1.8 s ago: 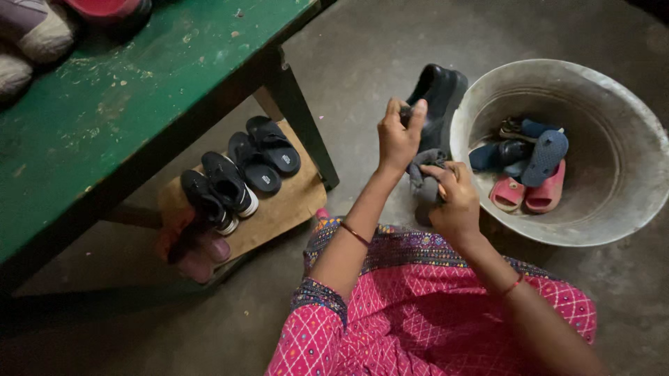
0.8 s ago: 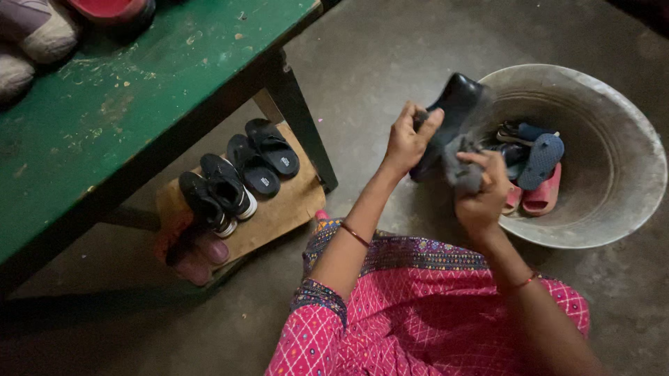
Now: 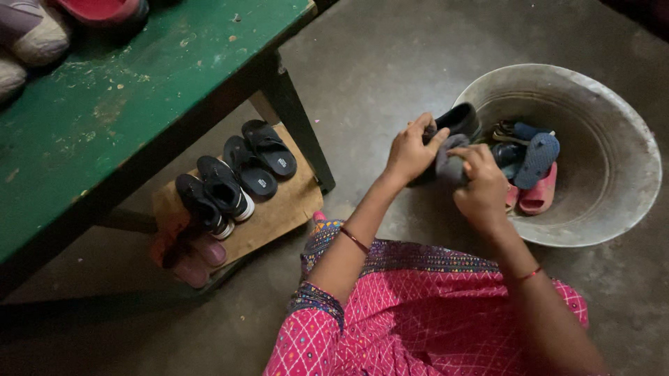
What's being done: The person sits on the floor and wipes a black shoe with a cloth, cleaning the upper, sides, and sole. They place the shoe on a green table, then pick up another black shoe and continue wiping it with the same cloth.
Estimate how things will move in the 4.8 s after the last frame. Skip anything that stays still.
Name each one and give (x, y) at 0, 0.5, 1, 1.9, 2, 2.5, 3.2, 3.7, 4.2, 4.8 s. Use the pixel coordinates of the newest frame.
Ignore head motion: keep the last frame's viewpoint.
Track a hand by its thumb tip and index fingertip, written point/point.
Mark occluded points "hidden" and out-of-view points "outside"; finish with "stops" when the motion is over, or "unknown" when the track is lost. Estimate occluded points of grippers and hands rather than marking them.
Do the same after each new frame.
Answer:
black leather shoe: (450, 134) (438, 182) (450, 151) (441, 139) (446, 143) (442, 135) (418, 125) (444, 151) (440, 166) (440, 160)
grey cloth: (453, 162) (503, 174) (492, 166) (492, 152) (483, 149) (491, 153) (431, 184) (478, 159) (495, 147) (497, 148)
left hand: (447, 131)/(431, 132) (438, 162)/(437, 161) (431, 129)/(455, 120) (418, 103)/(451, 111) (428, 106)/(453, 119) (427, 103)/(441, 117) (390, 96)/(424, 104) (439, 112)/(457, 130) (453, 133)/(449, 159) (455, 135)/(450, 153)
right hand: (466, 177)/(450, 152) (499, 171)/(495, 165) (481, 169)/(486, 143) (483, 151)/(499, 132) (471, 153)/(480, 133) (484, 157)/(489, 140) (436, 196)/(426, 190) (473, 161)/(462, 156) (497, 162)/(501, 139) (505, 147)/(508, 132)

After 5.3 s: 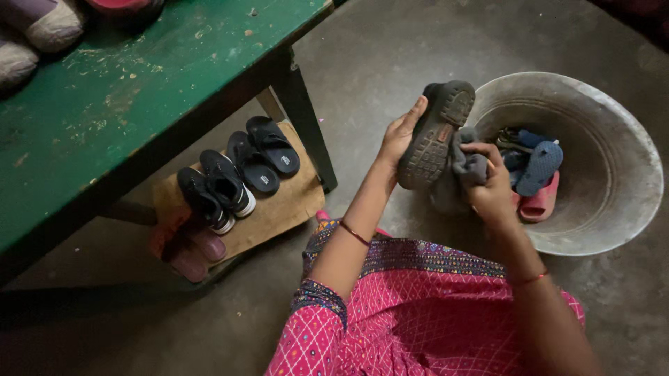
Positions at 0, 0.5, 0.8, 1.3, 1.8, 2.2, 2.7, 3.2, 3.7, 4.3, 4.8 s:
black leather shoe: (436, 136) (456, 153) (436, 134) (445, 148) (426, 133) (451, 137) (473, 139) (471, 156) stops
grey cloth: (462, 167) (499, 155) (428, 182) (477, 170) (480, 186) (490, 168) (496, 179) stops
left hand: (420, 97)/(444, 112) (466, 126)/(457, 146) (429, 105)/(423, 132) (438, 112)/(460, 126) (418, 102)/(416, 127) (437, 117)/(435, 138) (446, 124)/(456, 129) (462, 142)/(462, 143) (461, 143)/(454, 132) (459, 139)/(446, 145) (460, 135)/(459, 134)
right hand: (464, 173)/(466, 154) (478, 158)/(507, 133) (439, 203)/(426, 175) (491, 169)/(483, 152) (493, 178)/(502, 148) (492, 151)/(496, 145) (492, 164)/(490, 140) (506, 155)/(502, 143) (513, 142)/(508, 139) (489, 161)/(493, 137) (499, 154)/(500, 136)

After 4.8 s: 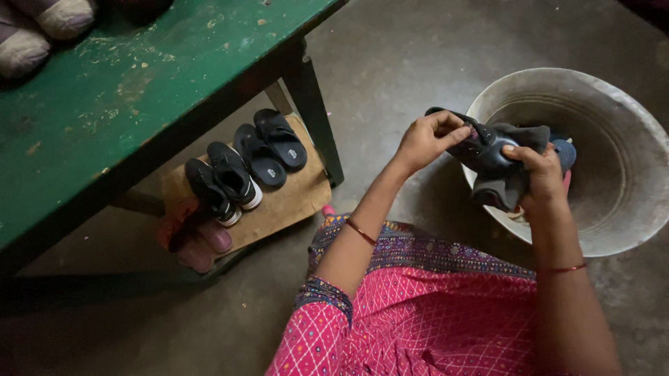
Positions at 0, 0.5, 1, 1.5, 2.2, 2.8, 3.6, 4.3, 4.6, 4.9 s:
black leather shoe: (479, 146) (479, 147) (460, 148) (441, 145) (434, 165) (445, 176) (450, 184) (442, 182) (444, 178) (426, 154)
grey cloth: (508, 180) (513, 180) (510, 154) (454, 175) (466, 166) (474, 157) (488, 150) (485, 152) (479, 161) (456, 171)
left hand: (469, 130)/(468, 128) (471, 157)/(457, 138) (463, 133)/(453, 130) (460, 129)/(439, 136) (446, 130)/(430, 142) (463, 140)/(444, 150) (476, 149)/(458, 160) (466, 130)/(455, 158) (469, 125)/(464, 152) (432, 95)/(422, 127)
right hand: (509, 149)/(510, 131) (516, 149)/(517, 132) (512, 156)/(519, 130) (460, 189)/(450, 176) (466, 175)/(468, 157) (473, 162)/(477, 141) (488, 151)/(492, 138) (491, 154)/(489, 140) (475, 162)/(477, 144) (459, 180)/(456, 166)

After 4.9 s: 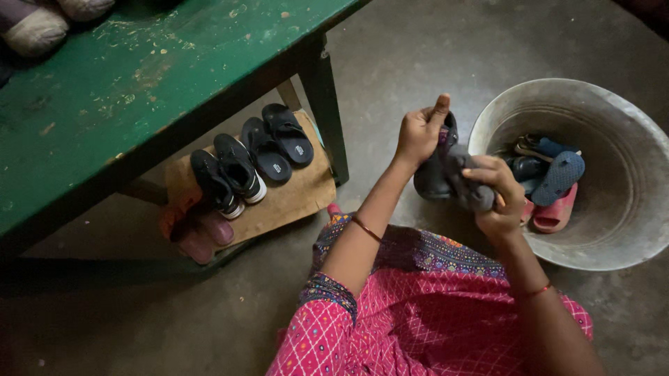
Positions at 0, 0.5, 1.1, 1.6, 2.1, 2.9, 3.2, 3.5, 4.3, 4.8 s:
black leather shoe: (437, 159) (448, 171) (440, 163) (442, 141) (472, 153) (488, 157) (487, 164) (478, 177) (459, 124) (483, 168)
grey cloth: (467, 178) (490, 166) (467, 181) (462, 171) (514, 157) (545, 161) (544, 164) (542, 162) (460, 168) (517, 150)
left hand: (448, 100)/(434, 132) (454, 104)/(444, 138) (450, 100)/(439, 132) (433, 93)/(429, 124) (467, 135)/(450, 148) (463, 153)/(461, 129) (464, 159)/(475, 135) (471, 170)/(501, 155) (431, 120)/(439, 101) (464, 153)/(481, 138)
right hand: (469, 187)/(469, 173) (492, 171)/(496, 158) (468, 188)/(469, 176) (449, 186)/(470, 161) (486, 176)/(520, 139) (522, 172)/(552, 139) (520, 177)/(547, 142) (522, 181)/(541, 144) (475, 190)/(460, 161) (531, 161)/(525, 138)

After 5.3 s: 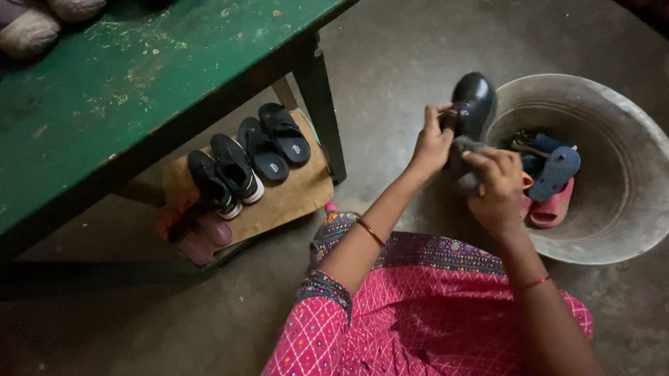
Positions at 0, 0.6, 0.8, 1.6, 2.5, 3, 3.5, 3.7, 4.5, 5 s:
black leather shoe: (469, 117) (489, 126) (463, 114) (480, 138) (488, 146) (491, 145) (488, 145) (466, 127) (500, 164) (465, 129)
grey cloth: (467, 165) (520, 147) (487, 159) (509, 157) (523, 159) (529, 153) (519, 156) (483, 168) (551, 151) (481, 166)
left hand: (449, 125)/(449, 102) (486, 135)/(457, 104) (463, 118)/(437, 87) (485, 146)/(474, 100) (495, 158)/(489, 113) (497, 153)/(489, 112) (493, 157)/(486, 112) (474, 131)/(457, 94) (501, 170)/(506, 133) (472, 133)/(458, 95)
right hand: (479, 179)/(471, 153) (507, 147)/(533, 128) (477, 163)/(490, 145) (494, 151)/(510, 142) (510, 152)/(528, 147) (518, 145)/(536, 140) (506, 148)/(525, 144) (473, 162)/(489, 152) (542, 134)/(557, 134) (466, 161)/(485, 154)

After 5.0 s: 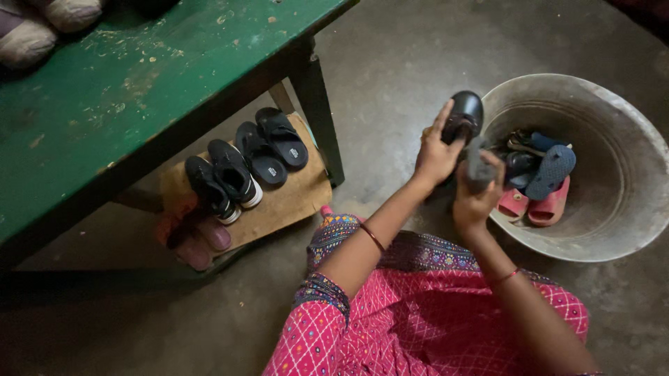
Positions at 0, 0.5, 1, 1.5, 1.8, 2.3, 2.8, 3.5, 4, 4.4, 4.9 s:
black leather shoe: (460, 131) (442, 128) (499, 123) (494, 166) (486, 154) (476, 129) (488, 149) (478, 151) (493, 143) (460, 114) (478, 115)
grey cloth: (477, 167) (480, 153) (548, 165) (560, 166) (531, 159) (466, 171) (543, 157) (540, 157) (553, 153) (464, 170) (544, 161)
left hand: (467, 134)/(452, 97) (438, 116)/(408, 114) (410, 93)/(454, 108) (487, 187)/(484, 174) (487, 165)/(472, 155) (463, 124)/(463, 138) (482, 137)/(483, 149) (477, 134)/(480, 158) (472, 124)/(493, 142) (431, 107)/(459, 111) (469, 135)/(463, 101)
right hand: (461, 162)/(480, 155) (450, 167)/(485, 138) (550, 158)/(559, 126) (540, 162)/(543, 141) (527, 143)/(540, 133) (481, 189)/(463, 163) (554, 156)/(555, 138) (549, 152)/(554, 141) (527, 166)/(564, 136) (461, 174)/(479, 145) (561, 152)/(567, 132)

